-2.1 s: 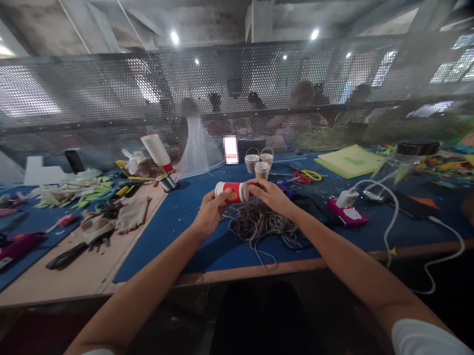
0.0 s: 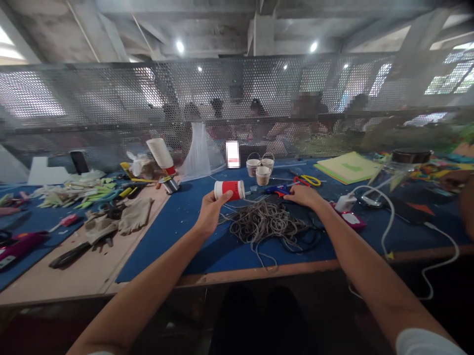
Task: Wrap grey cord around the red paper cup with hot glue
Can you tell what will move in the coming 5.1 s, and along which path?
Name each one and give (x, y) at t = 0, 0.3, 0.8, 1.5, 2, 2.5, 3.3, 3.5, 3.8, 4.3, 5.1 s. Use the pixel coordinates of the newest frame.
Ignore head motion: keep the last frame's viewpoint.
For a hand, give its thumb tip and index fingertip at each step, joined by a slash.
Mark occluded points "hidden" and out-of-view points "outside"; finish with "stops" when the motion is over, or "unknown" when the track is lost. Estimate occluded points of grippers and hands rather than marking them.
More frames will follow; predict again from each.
blue hot glue gun: (279, 189) (284, 182) (271, 170) (269, 185) (262, 192) stops
right hand: (285, 197)/(290, 196) (289, 188)/(293, 194) (277, 182)/(279, 178) (263, 194)/(265, 197) (259, 202)/(262, 196) stops

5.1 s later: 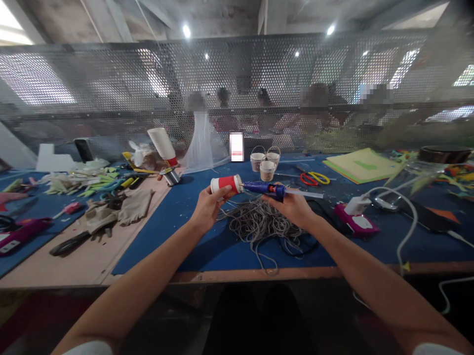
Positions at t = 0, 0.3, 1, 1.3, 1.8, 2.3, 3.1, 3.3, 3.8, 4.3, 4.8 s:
blue hot glue gun: (266, 188) (267, 188) (268, 188) (269, 188) (270, 183) (281, 175) (285, 186) (299, 190) stops
left hand: (230, 187)/(228, 183) (231, 187)/(228, 184) (233, 187)/(229, 184) (233, 188)/(230, 185) (233, 188)/(230, 185) (233, 188)/(230, 185) (233, 190)/(231, 186) (233, 189)/(231, 185) (232, 187)/(230, 184) (239, 192)/(236, 190) (241, 195)/(239, 191)
right hand: (264, 198)/(269, 194) (264, 198)/(269, 192) (265, 196)/(268, 189) (265, 196)/(268, 188) (266, 194)/(270, 190) (279, 180)/(283, 184) (290, 185)/(296, 187) (273, 184)/(273, 182) (250, 194)/(249, 193) (252, 194)/(250, 192) (253, 190)/(252, 189)

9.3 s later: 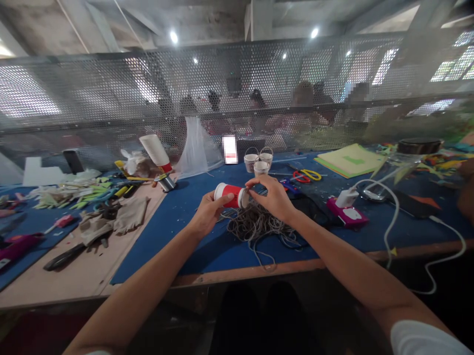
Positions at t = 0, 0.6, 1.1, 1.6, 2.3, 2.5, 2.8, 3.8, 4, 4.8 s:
red paper cup: (231, 195) (225, 188) (221, 186) (221, 187) (219, 187) (220, 186) (220, 187) (223, 188) (220, 186) (215, 183)
blue hot glue gun: (287, 186) (287, 186) (278, 184) (273, 177) (261, 162) (259, 166) (264, 167) (254, 182) (252, 183) (253, 187)
left hand: (235, 195)/(234, 195) (229, 191)/(228, 188) (225, 190)/(224, 187) (225, 188)/(223, 186) (224, 186)/(223, 185) (224, 186)/(222, 185) (224, 186)/(223, 186) (228, 189)/(227, 185) (225, 188)/(224, 183) (220, 185)/(218, 182)
right hand: (250, 191)/(247, 187) (251, 193)/(247, 189) (284, 186)/(290, 187) unknown

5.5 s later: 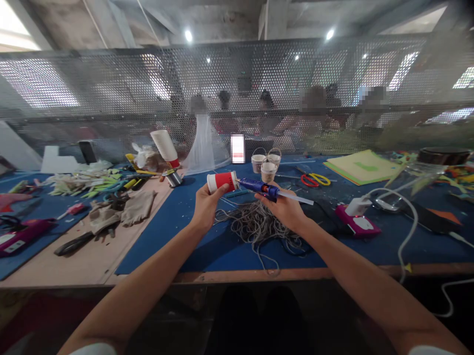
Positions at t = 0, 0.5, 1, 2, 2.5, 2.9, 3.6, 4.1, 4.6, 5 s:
blue hot glue gun: (261, 189) (261, 189) (261, 190) (260, 190) (263, 188) (264, 187) (268, 179) (278, 176) (286, 184) (296, 191)
right hand: (257, 197)/(261, 192) (257, 197)/(262, 192) (257, 197)/(262, 193) (259, 197)/(263, 194) (259, 195)/(263, 191) (260, 195)/(264, 191) (262, 188)/(266, 193) (277, 177)/(280, 186) (285, 186)/(298, 197) (279, 181)/(281, 182)

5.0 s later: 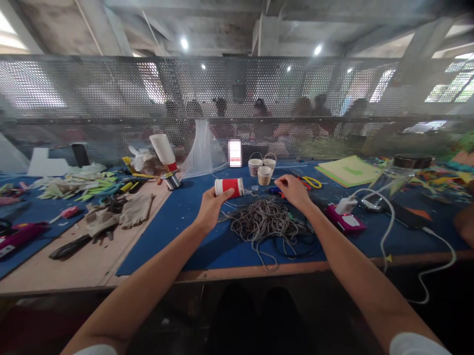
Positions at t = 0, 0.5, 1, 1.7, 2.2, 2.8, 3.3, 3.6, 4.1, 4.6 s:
red paper cup: (229, 187) (231, 187) (236, 191) (238, 193) stops
left hand: (234, 190)/(233, 186) (235, 190)/(234, 188) (242, 195)/(240, 193) (243, 198)/(242, 196) stops
right hand: (275, 183)/(277, 184) (253, 193)/(252, 192) (256, 189)/(255, 191) stops

